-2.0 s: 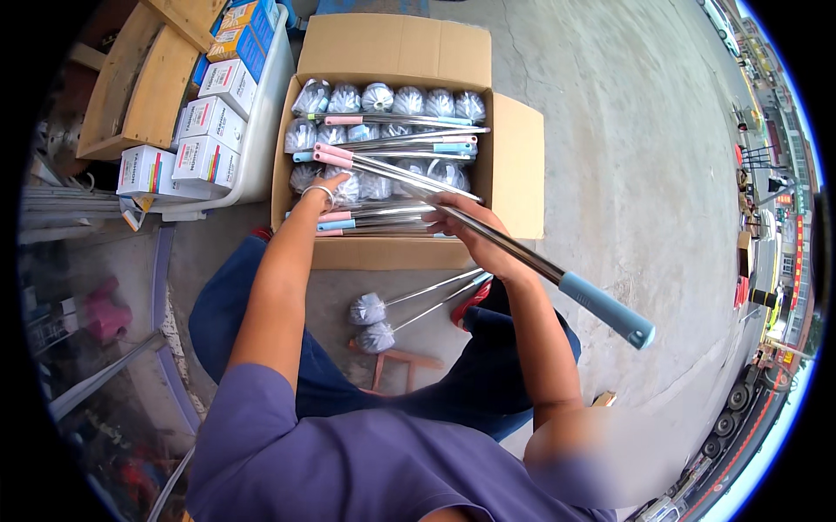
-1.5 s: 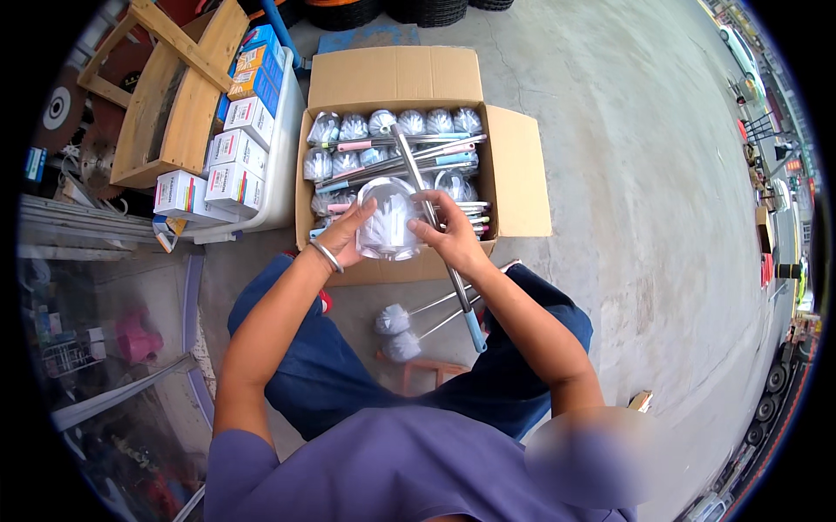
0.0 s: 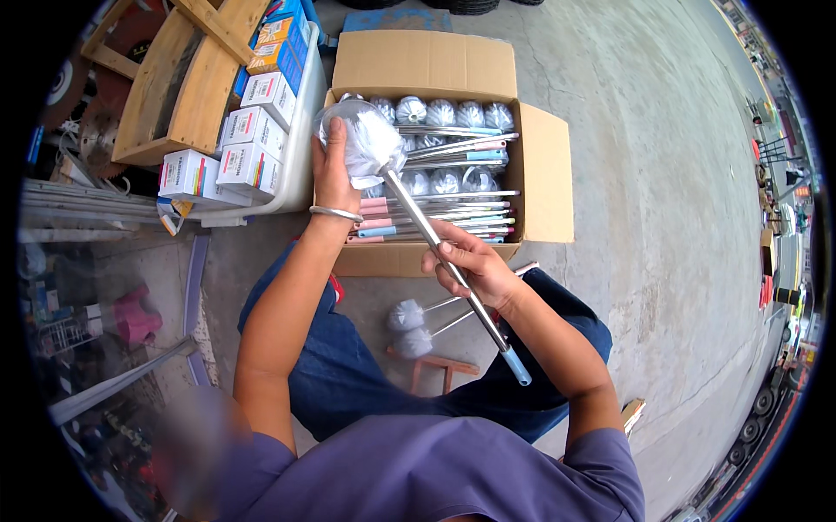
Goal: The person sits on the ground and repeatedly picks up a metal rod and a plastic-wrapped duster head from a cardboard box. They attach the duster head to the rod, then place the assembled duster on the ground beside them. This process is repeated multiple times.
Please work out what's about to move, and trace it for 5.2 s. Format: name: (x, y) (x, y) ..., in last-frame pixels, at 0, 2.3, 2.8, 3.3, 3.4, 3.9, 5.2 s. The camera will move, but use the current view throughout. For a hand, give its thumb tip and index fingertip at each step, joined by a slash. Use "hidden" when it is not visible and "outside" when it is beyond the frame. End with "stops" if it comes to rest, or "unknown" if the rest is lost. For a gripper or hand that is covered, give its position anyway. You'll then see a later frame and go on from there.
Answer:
metal rod with blue grip: (455, 274) (445, 259) (451, 240) (435, 267) (432, 284) (430, 273) (416, 278)
plastic-wrapped duster head: (361, 141) (378, 143) (357, 130) (363, 140) (370, 141) (374, 132) (377, 140)
left hand: (330, 121)/(334, 112) (381, 142)/(374, 119) (358, 126)/(346, 109) (362, 130)/(355, 110) (365, 131)/(361, 110) (340, 127)/(367, 111) (403, 163)/(345, 110)
right hand: (444, 241)/(423, 227) (431, 244)/(446, 256) (444, 233)/(448, 259) (444, 242)/(452, 277) (444, 245)/(456, 291) (448, 239)/(450, 284) (436, 244)/(438, 278)

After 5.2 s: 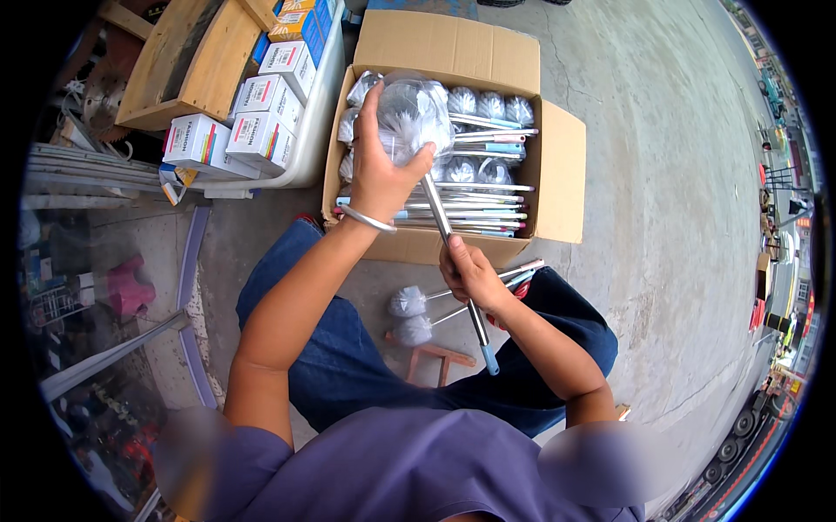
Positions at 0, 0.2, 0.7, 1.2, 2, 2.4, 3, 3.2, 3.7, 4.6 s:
metal rod with blue grip: (460, 270) (461, 269) (468, 283) (461, 280) (474, 268) (408, 196) (498, 260) (490, 283) (469, 274) (469, 274)
plastic-wrapped duster head: (410, 120) (408, 120) (408, 132) (397, 140) (426, 104) (215, 97) (417, 230) (406, 292) (401, 286) (391, 275)
metal rod with pink grip: hidden hidden hidden hidden hidden hidden hidden hidden (451, 197) (536, 200)
plastic-wrapped duster head: hidden hidden hidden hidden hidden (426, 170) (426, 170) (426, 170) (426, 170) (408, 171)
left hand: (436, 147)/(378, 85) (435, 139)/(378, 90) (377, 106)/(413, 101) (355, 93)/(397, 98) (410, 139)/(443, 155) (263, 85)/(264, 119) (458, 312)/(452, 293) (457, 328)/(446, 316) (453, 281)/(436, 270) (401, 176)/(399, 171)
right hand: (457, 234)/(454, 269) (459, 232)/(453, 273) (468, 234)/(477, 286) (461, 236)/(457, 281) (466, 218)/(451, 260) (471, 252)/(489, 248) (495, 268)/(493, 263) (492, 277)/(489, 272) (468, 201)/(466, 192) (530, 205)/(542, 183)

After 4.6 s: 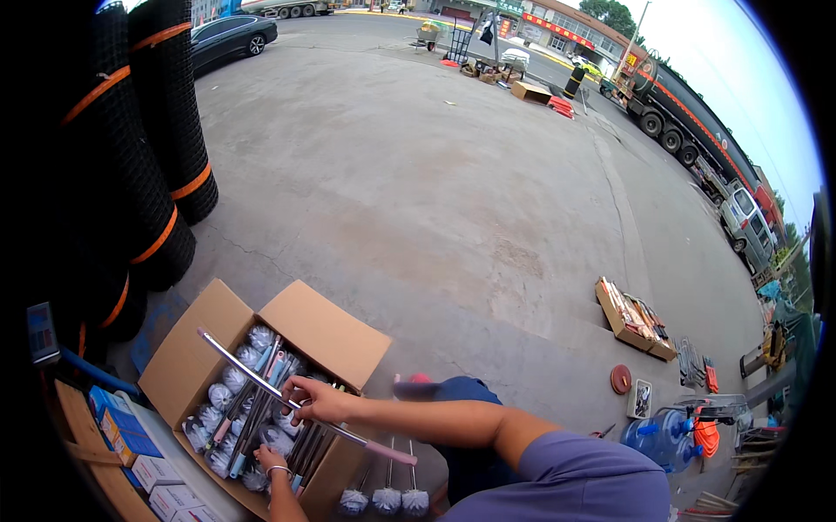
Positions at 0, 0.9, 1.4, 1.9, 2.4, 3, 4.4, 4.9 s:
metal rod with pink grip: (300, 408) (291, 420) (279, 462) (291, 452) (305, 469) (318, 484) (310, 485) (308, 468)
plastic-wrapped duster head: (274, 444) (230, 455) (180, 484) (184, 476) (188, 470) (195, 468) (192, 466) (194, 461)
left hand: (278, 449)/(273, 447) (206, 461)/(219, 438) (167, 496)/(169, 474) (171, 482)/(172, 466) (174, 477)/(171, 458) (181, 476)/(178, 453) (193, 471)/(185, 455) (196, 468)/(187, 451)
right hand: (302, 415)/(290, 396) (282, 427)/(276, 417) (295, 462)/(279, 453) (302, 454)/(285, 444) (311, 478)/(313, 469) (305, 480)/(315, 494) (296, 479)/(323, 492) (294, 476)/(325, 488)

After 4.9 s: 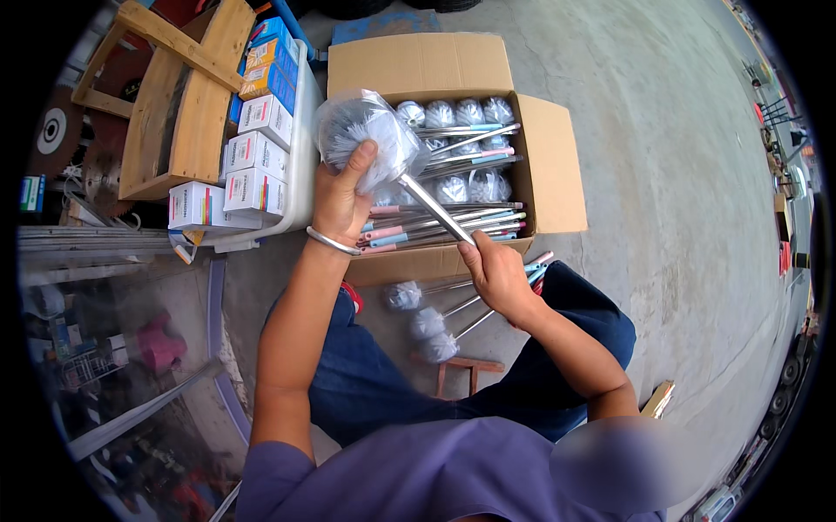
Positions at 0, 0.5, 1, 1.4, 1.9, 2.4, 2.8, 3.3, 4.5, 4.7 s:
metal rod with pink grip: (479, 253) (473, 272) (473, 268) (467, 275) (470, 269) (485, 267) (502, 238) (512, 246) (534, 247) (520, 273)
plastic-wrapped duster head: (367, 138) (371, 145) (377, 143) (385, 139) (387, 149) (370, 168) (408, 134) (407, 136) (396, 242) (385, 303)
left hand: (362, 146)/(362, 124) (369, 152)/(371, 126) (377, 153)/(376, 127) (350, 146)/(380, 122) (376, 153)/(365, 125) (332, 174)/(347, 112) (391, 227)/(351, 123) (371, 218)/(307, 152) (415, 269)/(412, 210) (435, 284)/(434, 234)
right hand: (461, 247)/(463, 283) (459, 251)/(473, 281) (455, 248)/(462, 283) (461, 241)/(467, 281) (451, 250)/(452, 264) (452, 255)/(469, 254) (478, 233)/(495, 231) (481, 239)/(494, 223) (486, 255)/(490, 245) (467, 292)/(466, 283)

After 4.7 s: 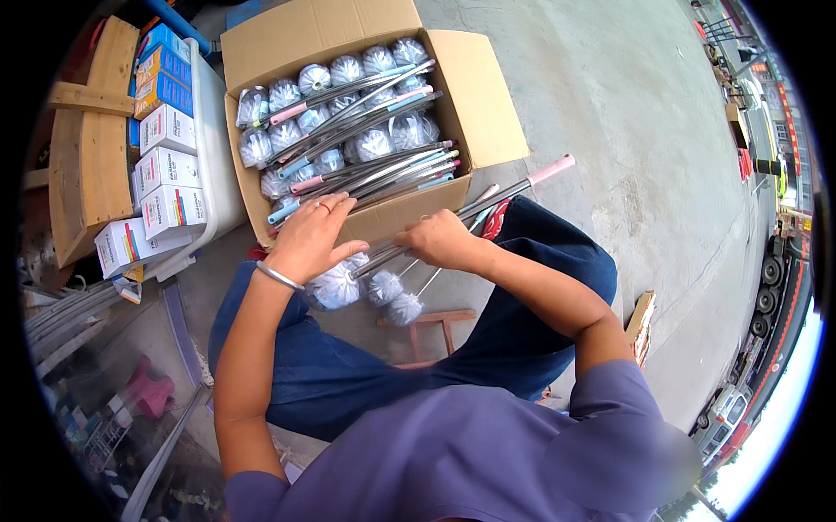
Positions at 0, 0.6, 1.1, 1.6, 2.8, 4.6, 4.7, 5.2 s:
metal rod with pink grip: (464, 215) (399, 173) (427, 219) (415, 246) stops
plastic-wrapped duster head: (334, 279) (215, 229) (271, 268) (349, 296) stops
metal rod with pink grip: hidden hidden hidden (374, 164) (487, 126) (427, 217) stops
plastic-wrapped duster head: (374, 145) (374, 145) (374, 145) (374, 145) (371, 141) (387, 169) (387, 169) (362, 167)
left hand: (368, 252)/(355, 198) (333, 205)/(305, 190) (378, 243)/(360, 220) (252, 151)/(246, 141) (384, 145)/(340, 126) (398, 203)/(343, 146) (398, 202)/(345, 146) (374, 184)/(343, 130)
right hand: (408, 251)/(405, 240) (519, 161)/(511, 147) (472, 215)/(470, 205) (420, 169)/(413, 153) (489, 109)/(493, 114) (398, 195)/(411, 145) (397, 195)/(410, 145) (390, 190)/(397, 148)

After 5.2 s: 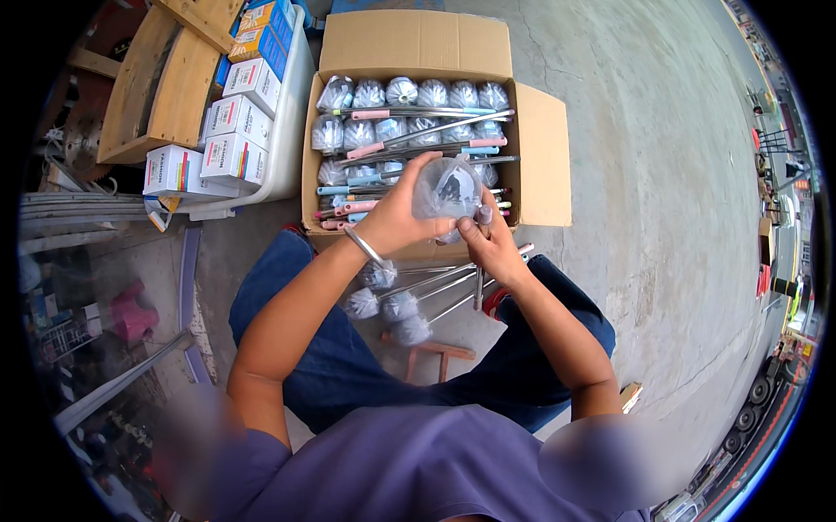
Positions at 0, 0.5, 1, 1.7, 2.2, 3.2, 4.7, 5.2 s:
metal rod with pink grip: (481, 254) (545, 224) (514, 237) (456, 292) (457, 308) (453, 301) (448, 310) (452, 308)
plastic-wrapped duster head: (447, 193) (387, 139) (389, 139) (388, 137) (399, 140) (410, 134) (412, 143) (403, 140)
left hand: (447, 211)/(431, 153) (359, 124)/(386, 117) (366, 134)/(378, 117) (379, 143)/(365, 102) (413, 200)/(372, 101) (404, 184)/(425, 151) (403, 198)/(383, 110) (399, 194)/(383, 115)
right hand: (456, 221)/(470, 185) (490, 211)/(499, 171) (444, 198)/(449, 179) (433, 256)/(432, 238) (439, 261)/(423, 251) (433, 263)/(445, 241) (434, 273)/(428, 260) (438, 264)/(435, 255)

